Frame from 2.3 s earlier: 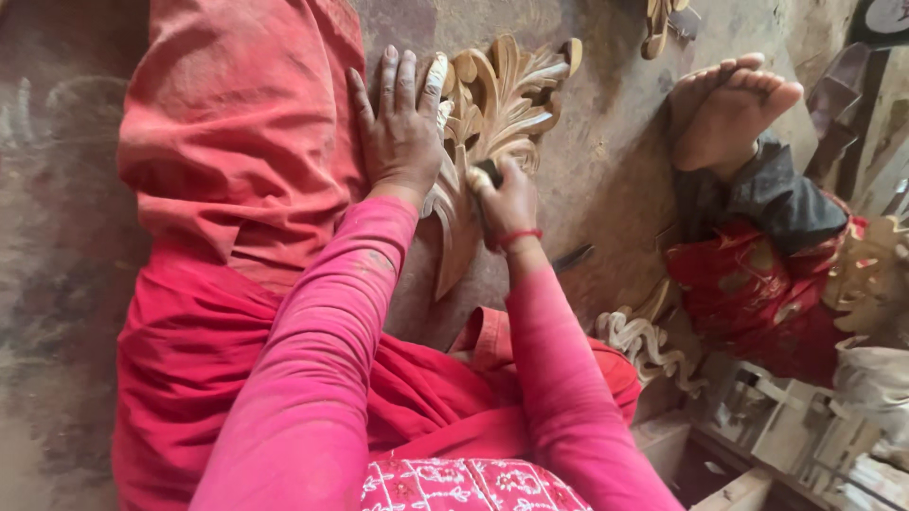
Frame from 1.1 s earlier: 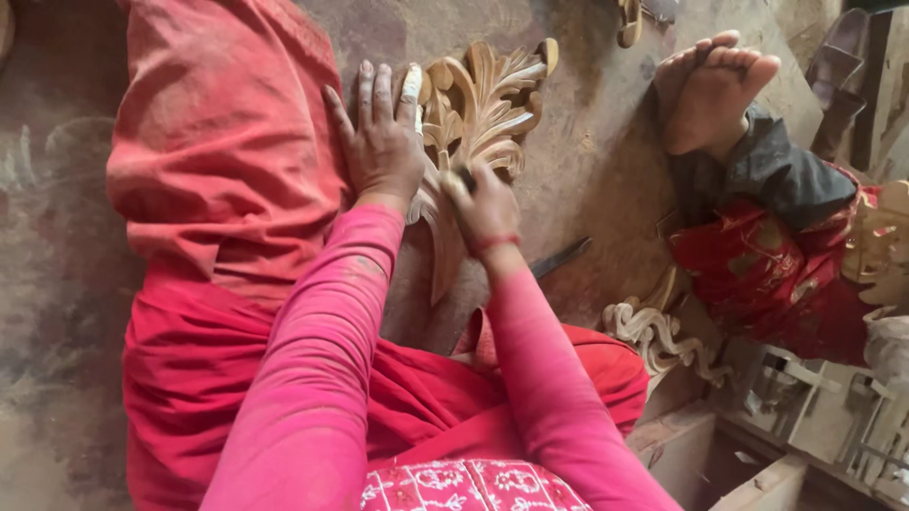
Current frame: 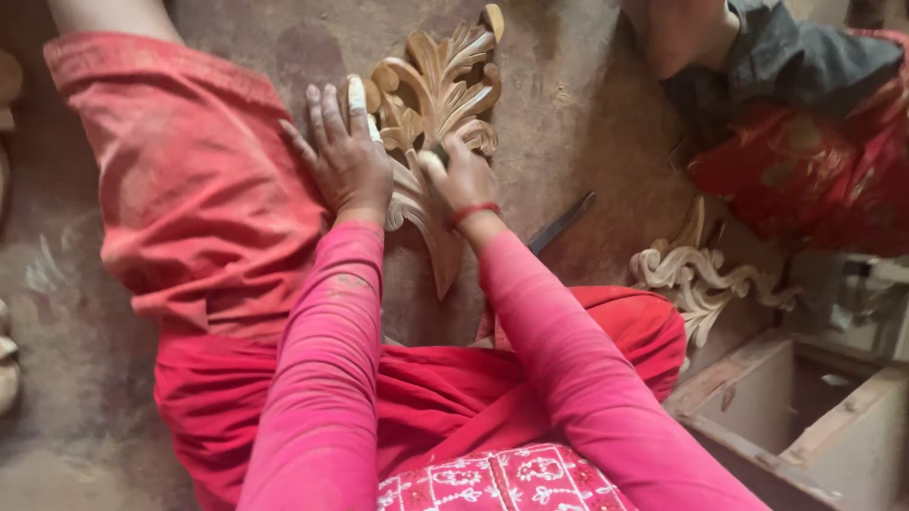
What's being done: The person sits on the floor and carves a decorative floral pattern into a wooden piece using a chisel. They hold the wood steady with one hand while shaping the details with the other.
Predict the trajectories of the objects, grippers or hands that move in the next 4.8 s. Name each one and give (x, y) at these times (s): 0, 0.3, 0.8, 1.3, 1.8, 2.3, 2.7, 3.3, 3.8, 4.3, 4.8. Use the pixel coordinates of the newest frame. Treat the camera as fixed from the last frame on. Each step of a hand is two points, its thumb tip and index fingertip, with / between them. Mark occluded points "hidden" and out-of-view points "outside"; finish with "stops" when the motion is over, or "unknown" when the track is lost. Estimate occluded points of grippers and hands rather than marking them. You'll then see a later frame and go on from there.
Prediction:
carved wooden floral ornament: (433, 128) (430, 132) (426, 153) (425, 151) (423, 150) (418, 140) (427, 139) (413, 128) (415, 122) (410, 122) (407, 117)
small folded sandpaper piece: (439, 153) (429, 146) (447, 203) (431, 205) (435, 201) (443, 132) (424, 144) (422, 142) (439, 151) (435, 138) (429, 118)
left hand: (368, 131)/(350, 79) (364, 132)/(347, 85) (360, 127)/(342, 86) (359, 129)/(343, 87) (360, 134)/(344, 89) (364, 138)/(346, 93) (368, 137)/(351, 94) (364, 126)/(336, 83) (383, 140)/(364, 95) (381, 129)/(363, 85) (382, 133)/(360, 92)
right hand: (426, 157)/(446, 145) (423, 157)/(442, 149) (430, 216)/(458, 185) (425, 221)/(427, 199) (422, 206)/(417, 182) (425, 164)/(421, 135) (425, 172)/(423, 145) (428, 166)/(424, 140) (425, 150)/(445, 149) (411, 116)/(430, 118) (424, 137)/(440, 140)

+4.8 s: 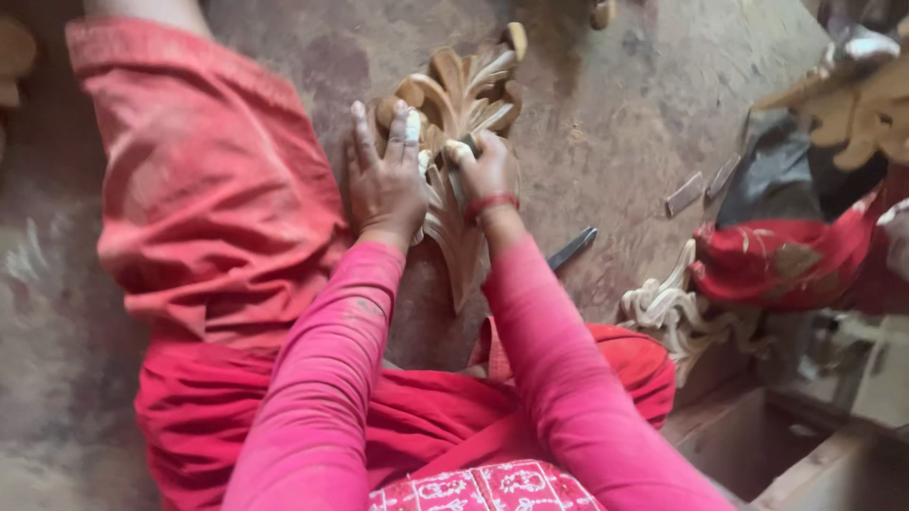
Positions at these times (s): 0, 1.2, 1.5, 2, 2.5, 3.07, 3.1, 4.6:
carved wooden floral ornament: (449, 145) (467, 165) (463, 155) (457, 143) (446, 142) (453, 169) (455, 169) (465, 164)
small folded sandpaper piece: (466, 146) (446, 225) (457, 184) (467, 158) (467, 153) (437, 223) (436, 226) (484, 198)
left hand: (423, 157)/(408, 117) (461, 229)/(431, 225) (465, 190)/(449, 185) (477, 171)/(453, 164) (479, 165)/(450, 157) (441, 235)/(424, 208) (443, 246)/(427, 214) (482, 237)/(489, 201)
right hand: (458, 164)/(472, 168) (486, 238)/(510, 221) (483, 243)/(511, 223) (478, 243)/(502, 219) (477, 244)/(496, 222) (475, 239)/(499, 217) (475, 239)/(498, 218) (403, 337)/(389, 301)

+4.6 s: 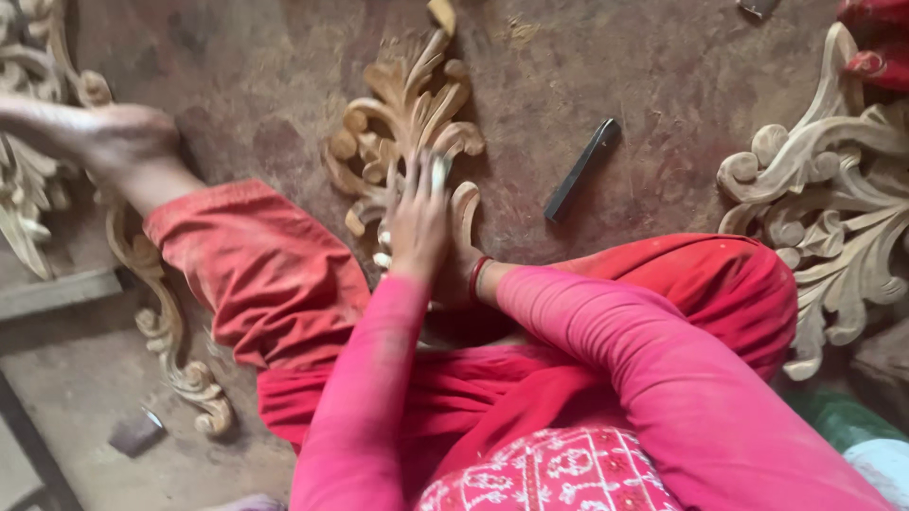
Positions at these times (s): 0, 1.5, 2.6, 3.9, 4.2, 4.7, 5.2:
carved wooden floral ornament: (405, 139) (392, 160) (392, 158) (379, 141) (377, 150) stops
small folded sandpaper piece: (429, 162) (418, 219) (436, 160) (430, 132) (434, 140) (414, 126) (455, 164)
left hand: (448, 197)/(436, 161) (455, 255)/(372, 197) (464, 255)/(378, 200) (451, 182)/(426, 158) (440, 178)/(409, 155) (435, 183)/(422, 155) (451, 178)/(409, 162)
right hand: (421, 314)/(402, 289) (428, 212)/(424, 200) (444, 186)/(433, 171) (446, 162)/(442, 149) (439, 160)/(429, 135) (424, 153)/(418, 130) (452, 170)/(449, 155)

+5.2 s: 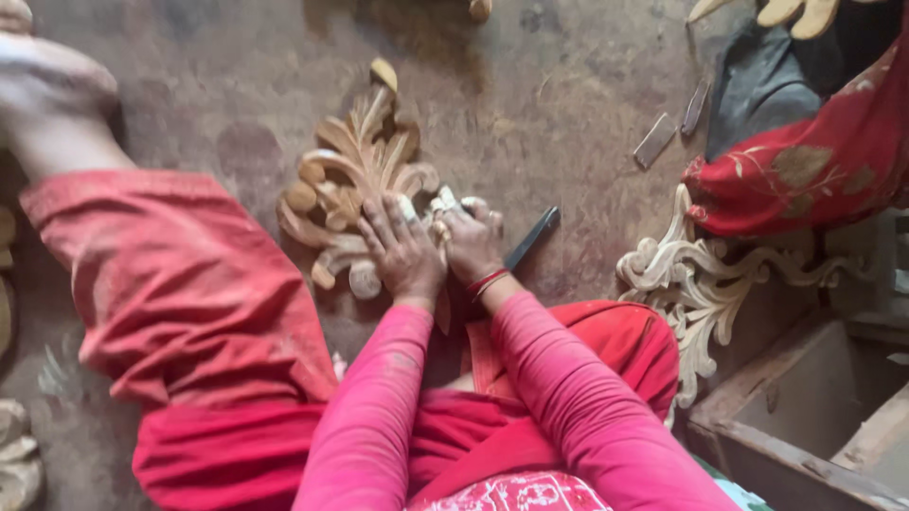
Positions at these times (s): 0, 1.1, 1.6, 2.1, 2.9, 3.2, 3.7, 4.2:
carved wooden floral ornament: (369, 185) (393, 184) (388, 184) (380, 189) (383, 185) stops
small folded sandpaper piece: (439, 210) (455, 194) (477, 202) (439, 188) (430, 201) (484, 178) (454, 187) (453, 216)
left hand: (434, 222)/(397, 198) (448, 261)/(390, 211) (441, 257)/(387, 208) (443, 249)/(383, 206) (433, 232)/(385, 200) (451, 233)/(388, 199) (430, 224)/(391, 200) (447, 237)/(394, 203)
right hand: (436, 215)/(434, 202) (460, 222)/(442, 202) (480, 219)/(466, 201) (447, 213)/(438, 191) (432, 213)/(424, 201) (468, 185)/(471, 171) (448, 207)/(449, 194) (449, 223)/(460, 194)

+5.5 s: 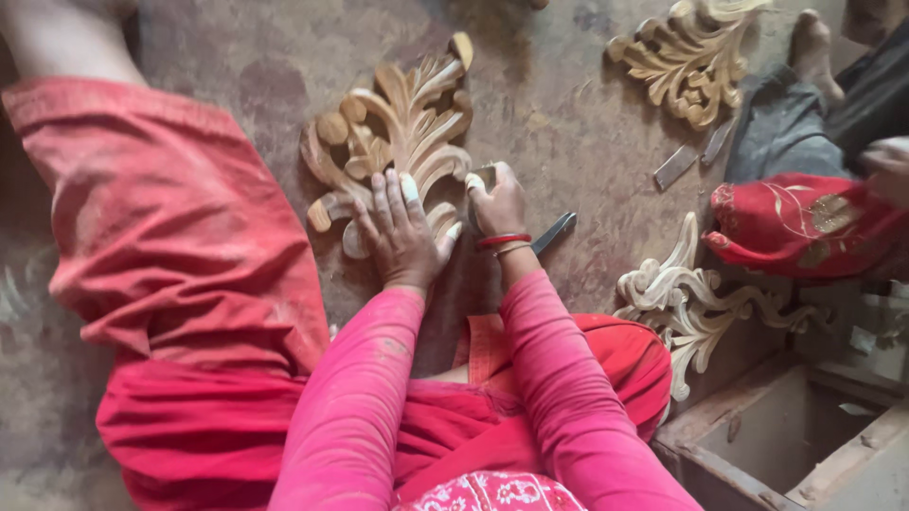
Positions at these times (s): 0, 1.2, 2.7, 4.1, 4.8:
carved wooden floral ornament: (398, 153) (399, 156) (398, 157) (423, 196) (413, 201)
small folded sandpaper piece: (483, 177) (499, 172) (481, 168) (492, 199) (455, 193)
left hand: (459, 223)/(402, 175) (463, 226)/(404, 178) (458, 234)/(402, 176) (432, 217)/(374, 163) (402, 208)/(391, 171)
right hand: (468, 176)/(484, 173) (485, 176)/(496, 172) (469, 164)/(487, 153) (482, 207)/(513, 186) (438, 205)/(462, 199)

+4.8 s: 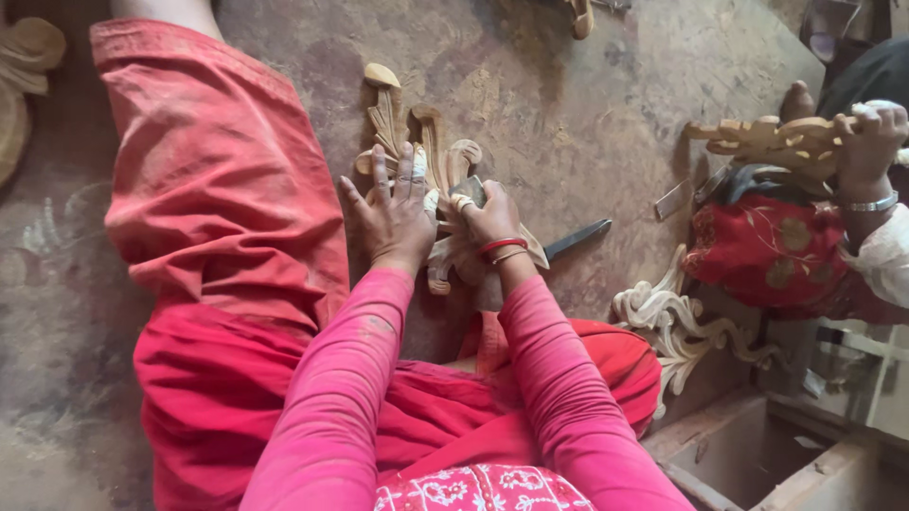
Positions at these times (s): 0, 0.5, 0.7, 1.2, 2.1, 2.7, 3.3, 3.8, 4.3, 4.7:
small folded sandpaper piece: (470, 192) (468, 197) (458, 144) (471, 194) (457, 156) (477, 158) (445, 188) (434, 159) (437, 151) (437, 142)
left hand: (422, 197)/(417, 162) (432, 192)/(418, 155) (432, 194)/(418, 157) (418, 197)/(415, 160) (421, 193)/(414, 162) (420, 192)/(411, 153) (409, 206)/(410, 173) (405, 204)/(401, 169) (403, 206)/(402, 168) (399, 210)/(399, 171)
right hand: (453, 201)/(475, 199) (445, 181)/(459, 181) (452, 153)/(470, 152) (463, 223)/(463, 188) (448, 183)/(451, 152) (472, 175)/(467, 152) (436, 205)/(440, 173) (444, 196)/(438, 170) (446, 188)/(445, 159) (454, 170)/(448, 147)

